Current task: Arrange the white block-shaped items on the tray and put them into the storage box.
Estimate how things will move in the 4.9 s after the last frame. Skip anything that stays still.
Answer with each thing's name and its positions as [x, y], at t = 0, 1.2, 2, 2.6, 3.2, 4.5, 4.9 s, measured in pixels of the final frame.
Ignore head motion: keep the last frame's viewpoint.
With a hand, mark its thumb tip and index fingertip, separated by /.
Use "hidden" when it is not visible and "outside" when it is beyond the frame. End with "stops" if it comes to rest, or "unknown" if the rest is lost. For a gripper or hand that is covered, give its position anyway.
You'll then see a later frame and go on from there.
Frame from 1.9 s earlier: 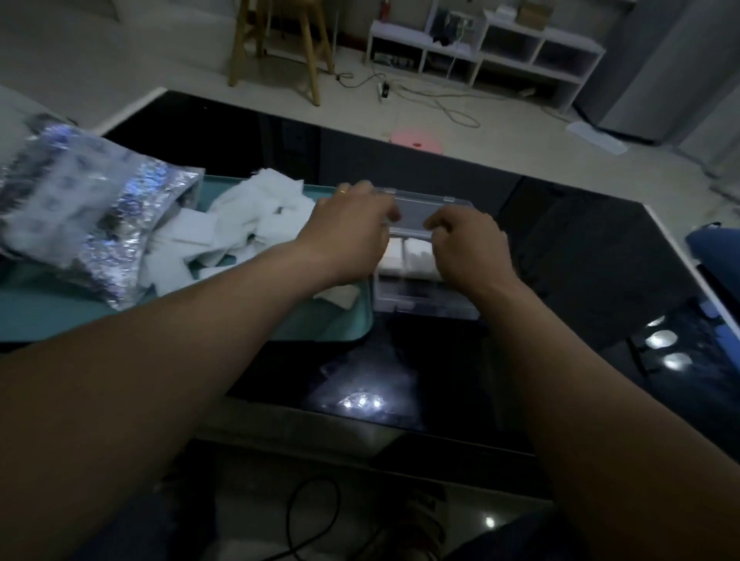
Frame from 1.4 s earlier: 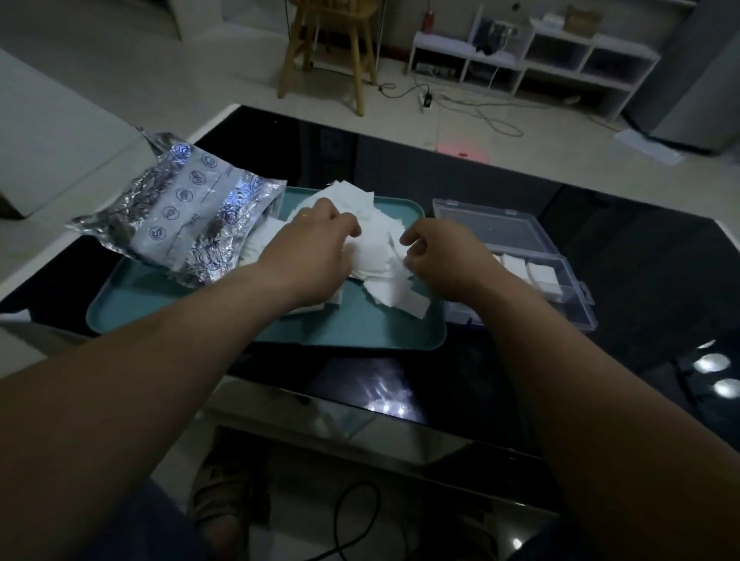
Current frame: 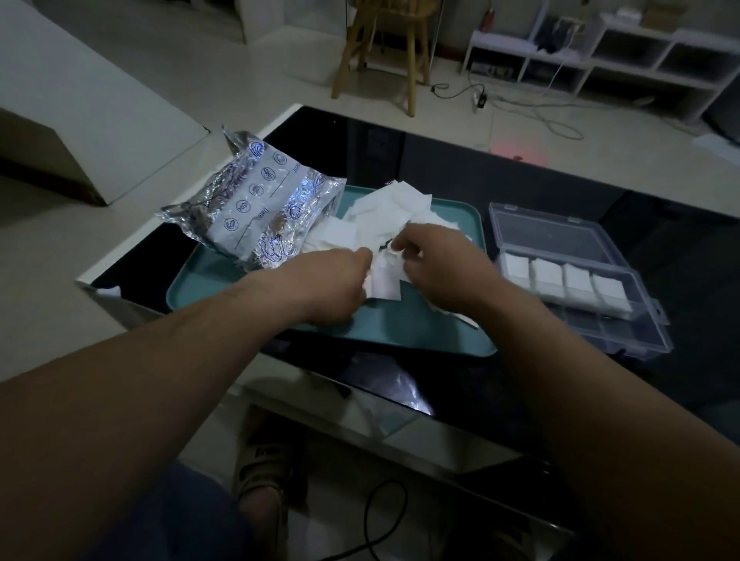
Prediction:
stack of white square pads: [368, 278] [395, 248] [417, 266] [419, 262] [426, 264] [413, 259] [427, 261]
left hand: [360, 286]/[358, 271] [385, 228]/[401, 237] [446, 227]/[451, 250] [428, 219]/[456, 249] [426, 219]/[453, 249] [418, 217]/[460, 242] [414, 221]/[455, 243]
right hand: [413, 253]/[394, 244] [422, 244]/[428, 243] [402, 298]/[433, 265] [412, 279]/[438, 254] [415, 278]/[445, 251] [413, 266]/[427, 264] [421, 287]/[443, 257]

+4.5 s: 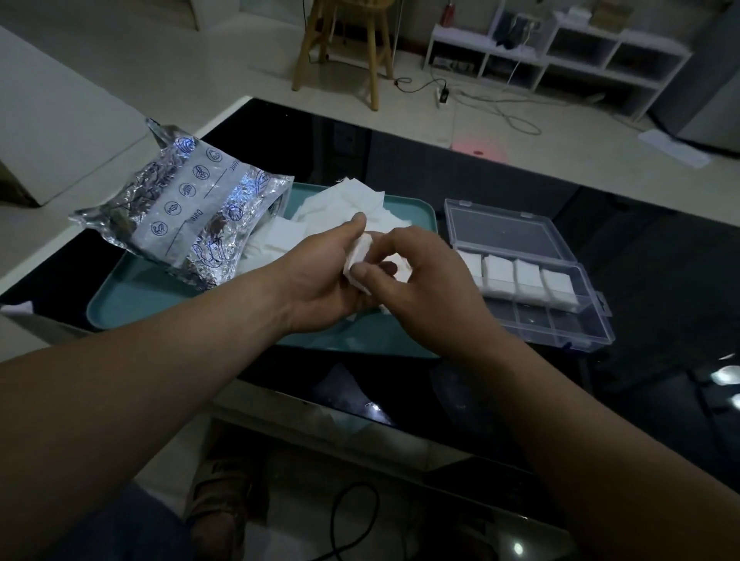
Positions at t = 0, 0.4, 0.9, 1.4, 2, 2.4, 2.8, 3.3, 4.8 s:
stack of white square pads: [360, 261] [374, 264] [373, 263] [373, 261] [369, 266] [366, 264] [372, 269] [379, 275] [497, 247]
left hand: [364, 217]/[409, 243] [360, 222]/[404, 243] [380, 234]/[409, 254] [386, 273]/[385, 245] [383, 221]/[395, 239] [371, 211]/[394, 233] [375, 219]/[413, 257] [384, 222]/[417, 253] [476, 236]/[484, 221]
right hand: [356, 270]/[373, 267] [366, 292]/[388, 260] [376, 272]/[385, 262] [376, 238]/[394, 262] [428, 218]/[432, 232] [352, 279]/[371, 265] [359, 300]/[386, 269] [356, 306]/[389, 267] [506, 240]/[499, 236]

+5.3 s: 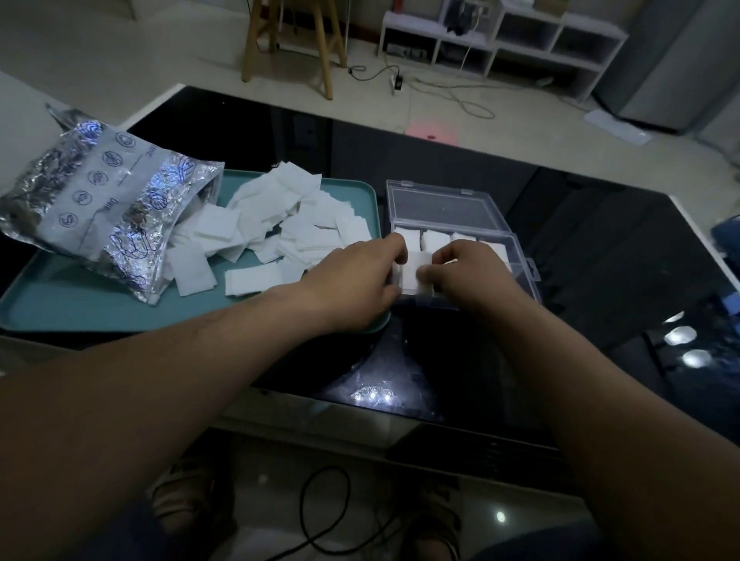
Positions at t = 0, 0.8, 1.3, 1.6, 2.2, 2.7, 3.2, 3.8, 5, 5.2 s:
stack of white square pads: [414, 273] hidden hidden hidden [406, 290] stops
stack of white square pads: hidden [278, 275] [279, 273] [290, 259] [276, 214] [304, 240] [297, 250] [291, 233] [290, 251] [289, 256]
left hand: [399, 285]/[400, 262] [273, 293]/[264, 257] [272, 277]/[270, 249] [274, 277]/[278, 243] [280, 230]/[298, 206] [303, 207]/[324, 214] [296, 219]/[325, 224] [283, 204]/[302, 201] [308, 247]/[340, 222] [309, 250]/[342, 220]
right hand: [424, 273]/[431, 281] [303, 282]/[314, 240] [314, 255]/[311, 241] [339, 216]/[336, 218] [375, 226]/[362, 226] [335, 238]/[330, 234] [306, 250]/[313, 243] [315, 229]/[321, 218] [357, 200]/[355, 202] [336, 221]/[336, 224]

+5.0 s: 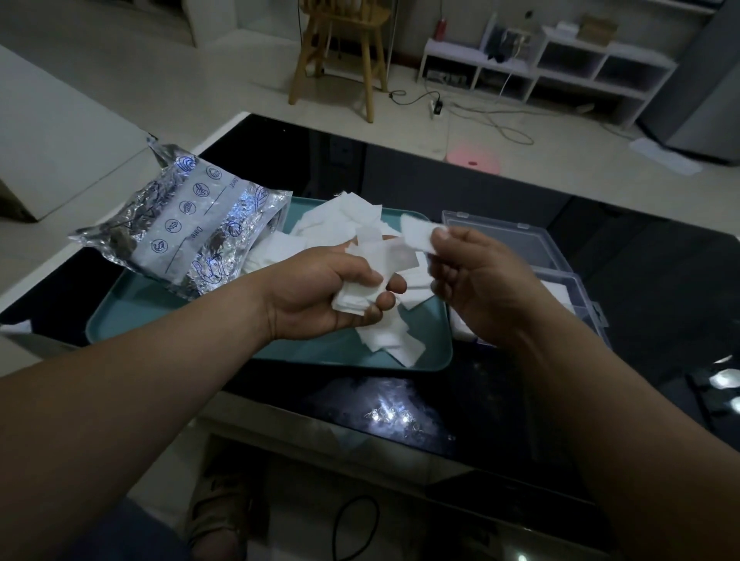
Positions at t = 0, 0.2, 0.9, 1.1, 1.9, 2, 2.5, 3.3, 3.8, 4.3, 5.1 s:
stack of white square pads: [362, 287] [362, 292] [370, 304] [373, 313] [376, 294] [381, 297] [383, 298] [441, 285] [515, 299] [506, 315] [500, 313]
left hand: [382, 285]/[411, 260] [384, 288]/[415, 258] [404, 300]/[415, 293] [415, 273]/[416, 299] [397, 224]/[431, 273] [396, 227]/[436, 274] [393, 236]/[432, 272] [436, 272]/[448, 254] [477, 322]/[483, 312] [476, 325]/[474, 321] [333, 328]/[336, 294]
right hand: [431, 239]/[427, 241] [408, 259]/[407, 261] [404, 259]/[399, 239] [398, 269]/[392, 276] [359, 330]/[391, 294] [359, 332]/[390, 292] [364, 327]/[395, 288] [441, 268]/[454, 274] [517, 304]/[530, 303] [512, 325]/[518, 329] [374, 330]/[390, 293]

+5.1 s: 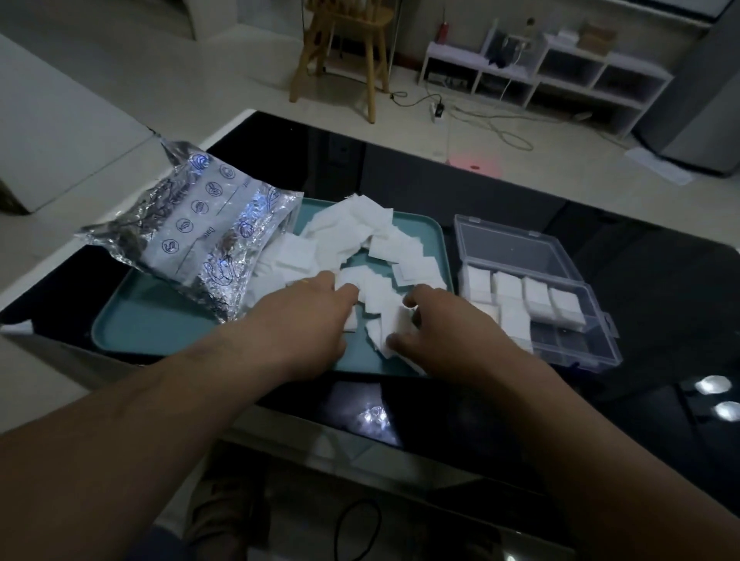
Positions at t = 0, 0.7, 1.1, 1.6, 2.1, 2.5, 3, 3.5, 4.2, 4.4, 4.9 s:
stack of white square pads: [349, 318] [358, 267] [387, 317] [390, 302] [384, 303] [380, 301] [353, 282] [356, 280] [377, 278] [377, 278] [352, 283]
left hand: [346, 334]/[349, 299] [353, 269]/[361, 279] [400, 288]/[413, 319] [409, 277]/[434, 294] [399, 251]/[425, 283] [399, 242]/[422, 270] [377, 252]/[377, 255] [377, 250]/[378, 251] [382, 235]/[409, 262] [377, 234]/[402, 261] [380, 255]/[374, 256]
right hand: [388, 336]/[403, 299] [411, 274]/[405, 265] [400, 291]/[398, 294] [407, 277]/[405, 279] [404, 286]/[411, 287] [367, 309]/[385, 288] [401, 283]/[406, 250] [420, 245]/[421, 247] [408, 249]/[407, 258] [406, 257]/[403, 264] [406, 288]/[427, 280]

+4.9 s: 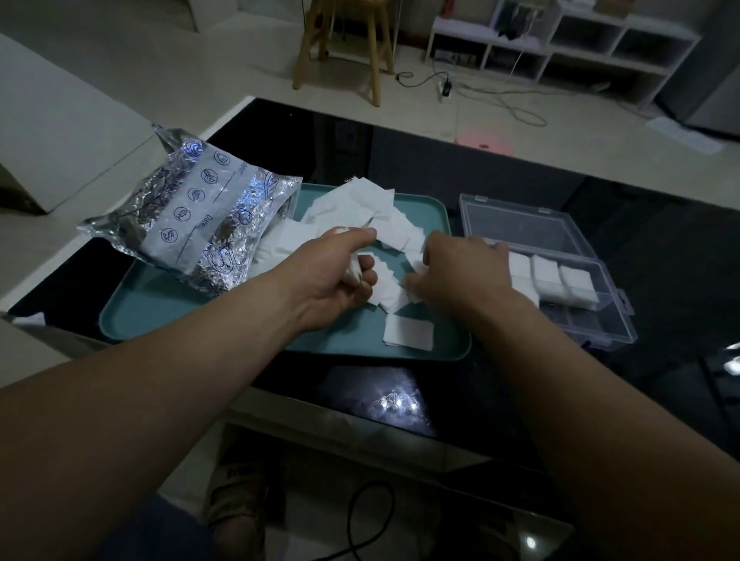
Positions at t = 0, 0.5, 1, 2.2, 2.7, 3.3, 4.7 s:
stack of white square pads: [351, 266] [362, 266] [374, 274] [504, 258] [578, 304] [563, 313] [557, 318]
left hand: [379, 236]/[374, 238] [384, 226]/[384, 240] [400, 214]/[423, 241] [487, 267]/[503, 251] [540, 314]/[532, 311] [533, 311]/[533, 294] [355, 248]/[346, 261]
right hand: [408, 270]/[430, 261] [423, 225]/[431, 237] [364, 301]/[387, 268] [490, 263]/[504, 265] [579, 304]/[591, 308] [568, 309]/[569, 302] [375, 302]/[393, 266]

